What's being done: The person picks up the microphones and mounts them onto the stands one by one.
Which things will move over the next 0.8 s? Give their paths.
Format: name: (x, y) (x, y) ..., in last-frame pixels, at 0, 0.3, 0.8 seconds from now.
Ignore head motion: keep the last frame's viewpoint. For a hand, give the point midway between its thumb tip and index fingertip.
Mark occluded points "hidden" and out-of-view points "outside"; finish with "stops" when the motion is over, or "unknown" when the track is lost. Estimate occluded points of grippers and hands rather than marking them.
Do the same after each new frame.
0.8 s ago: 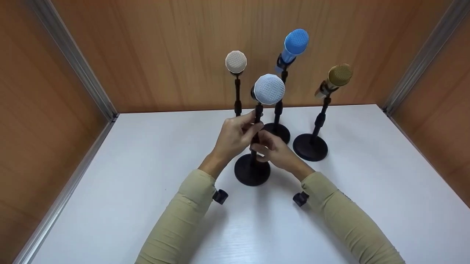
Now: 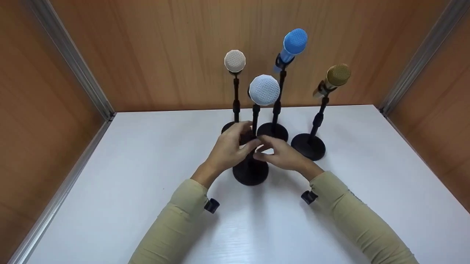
left hand: (253, 133) (245, 155) (243, 169)
right hand: (249, 150) (256, 164) (256, 172)

